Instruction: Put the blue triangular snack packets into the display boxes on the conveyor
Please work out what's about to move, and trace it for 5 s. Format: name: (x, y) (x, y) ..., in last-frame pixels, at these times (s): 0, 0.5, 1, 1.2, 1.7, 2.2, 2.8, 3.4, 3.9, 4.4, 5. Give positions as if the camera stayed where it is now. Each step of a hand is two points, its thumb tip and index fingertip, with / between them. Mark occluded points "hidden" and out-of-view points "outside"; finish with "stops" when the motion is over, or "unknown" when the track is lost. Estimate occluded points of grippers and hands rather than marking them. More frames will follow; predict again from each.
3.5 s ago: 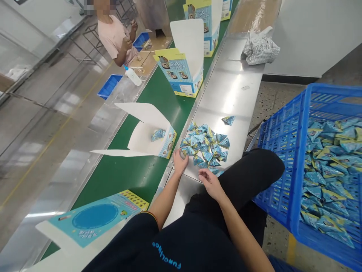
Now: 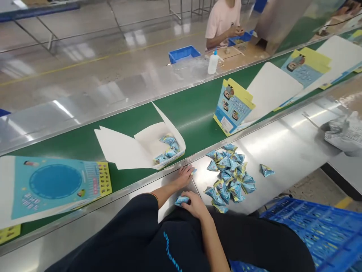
blue triangular snack packet: (182, 200) (180, 202) (178, 203) (178, 202) (177, 201) (178, 204) (178, 205) (180, 198) (199, 179) (210, 136) hidden
blue triangular snack packet: (193, 171) (193, 177) (191, 175) (189, 175) (195, 175) (196, 180) (196, 181) (200, 165) hidden hidden hidden
left hand: (192, 176)/(196, 170) (192, 182)/(193, 173) (188, 180)/(190, 171) (187, 180)/(189, 171) (194, 180)/(196, 167) (195, 184)/(196, 171) (194, 186)/(196, 172) (200, 164)/(200, 171) (215, 161)/(214, 156) (209, 138)/(201, 131) (220, 167)/(223, 156)
right hand: (183, 206)/(180, 198) (182, 208)/(178, 201) (180, 211)/(175, 200) (181, 211)/(175, 199) (180, 209)/(174, 196) (174, 212)/(172, 198) (172, 209)/(175, 201) (179, 204)/(182, 195) (196, 180)/(197, 179) (217, 180)/(208, 173) (183, 201)/(181, 198)

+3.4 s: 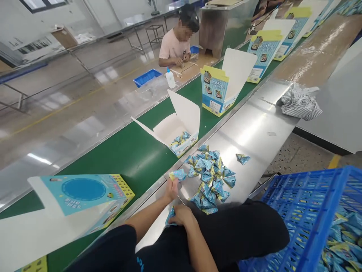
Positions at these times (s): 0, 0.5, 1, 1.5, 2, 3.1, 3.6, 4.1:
blue triangular snack packet: (171, 216) (183, 189) (173, 144) hidden hidden hidden hidden hidden
blue triangular snack packet: hidden hidden hidden (199, 164) (202, 157) (170, 202) (170, 207) (169, 213)
blue triangular snack packet: hidden hidden hidden hidden hidden (188, 179) (210, 182) (195, 170)
left hand: (177, 175)/(181, 180) (184, 167)/(185, 162) (170, 147)/(165, 142) (200, 169)/(199, 157) (203, 162)/(203, 153) (189, 178)/(198, 174) (206, 176)/(214, 176) (191, 169)/(195, 165)
right hand: (170, 224)/(173, 212) (179, 192)/(182, 190) (193, 185)/(188, 180) (174, 219)/(171, 216) (177, 207)/(175, 203) (173, 207)/(169, 202) unknown

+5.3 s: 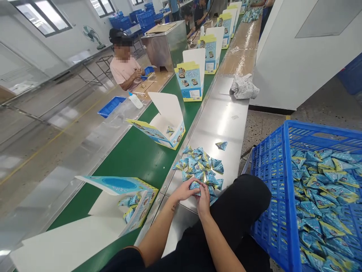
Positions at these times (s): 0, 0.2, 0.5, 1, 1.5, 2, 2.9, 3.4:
blue triangular snack packet: (195, 187) (183, 156) hidden hidden hidden hidden hidden hidden
blue triangular snack packet: hidden hidden hidden (184, 163) (168, 188) (199, 194) (188, 199) (186, 200)
blue triangular snack packet: hidden hidden hidden hidden hidden (189, 177) (181, 177) (185, 175)
left hand: (200, 190)/(198, 183) (181, 147)/(183, 149) (170, 145)/(172, 144) (180, 168)/(181, 162) (170, 187)/(169, 184) (185, 181)/(187, 176) (183, 177)/(180, 175) (183, 167)/(179, 165)
right hand: (200, 185)/(200, 183) (202, 183)/(199, 182) (194, 186)/(194, 186) (189, 192)/(188, 191) (191, 193)/(189, 191) (197, 186)/(197, 187) (179, 203)/(182, 199) (180, 204)/(182, 198)

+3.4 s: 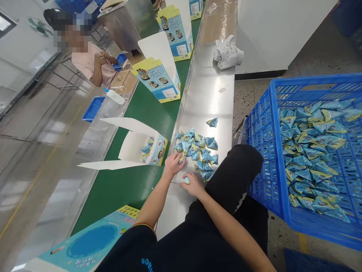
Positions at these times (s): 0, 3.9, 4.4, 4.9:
blue triangular snack packet: (187, 181) (201, 197) (196, 197) (195, 197)
blue triangular snack packet: (182, 159) outside hidden hidden
left hand: (177, 152)/(174, 151) outside outside/(269, 260) (263, 252)/(251, 232)
right hand: (181, 185)/(183, 180) (199, 209)/(194, 198) (194, 214)/(189, 199) (191, 213)/(187, 197)

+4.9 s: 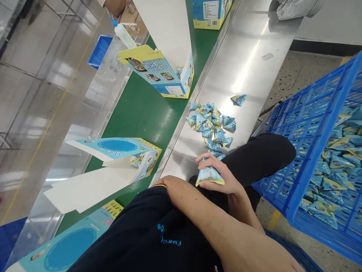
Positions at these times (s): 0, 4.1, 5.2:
blue triangular snack packet: (209, 176) (202, 161) (160, 123)
blue triangular snack packet: hidden (190, 177) (190, 164)
left hand: (253, 233)/(245, 213) (188, 176)/(201, 179) (186, 156)/(192, 161)
right hand: (201, 189)/(199, 174) (197, 158)/(201, 156) (161, 127)/(170, 114)

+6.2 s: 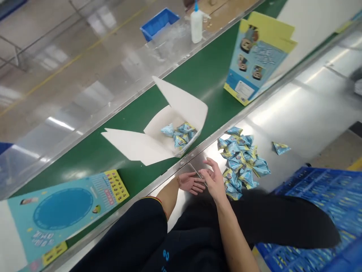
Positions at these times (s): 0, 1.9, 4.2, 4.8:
blue triangular snack packet: hidden (206, 159) (267, 178) (254, 187)
right hand: (200, 170)/(204, 158) (208, 176)/(211, 170) unknown

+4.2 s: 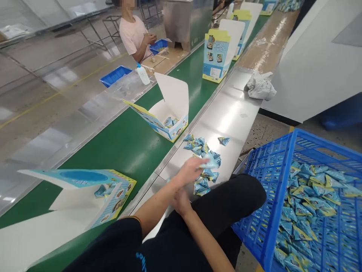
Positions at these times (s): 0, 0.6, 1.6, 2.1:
blue triangular snack packet: (210, 162) (206, 174) hidden hidden
left hand: (204, 169)/(212, 164) (194, 171)/(204, 166) (183, 178)/(185, 171) (180, 157)/(178, 156)

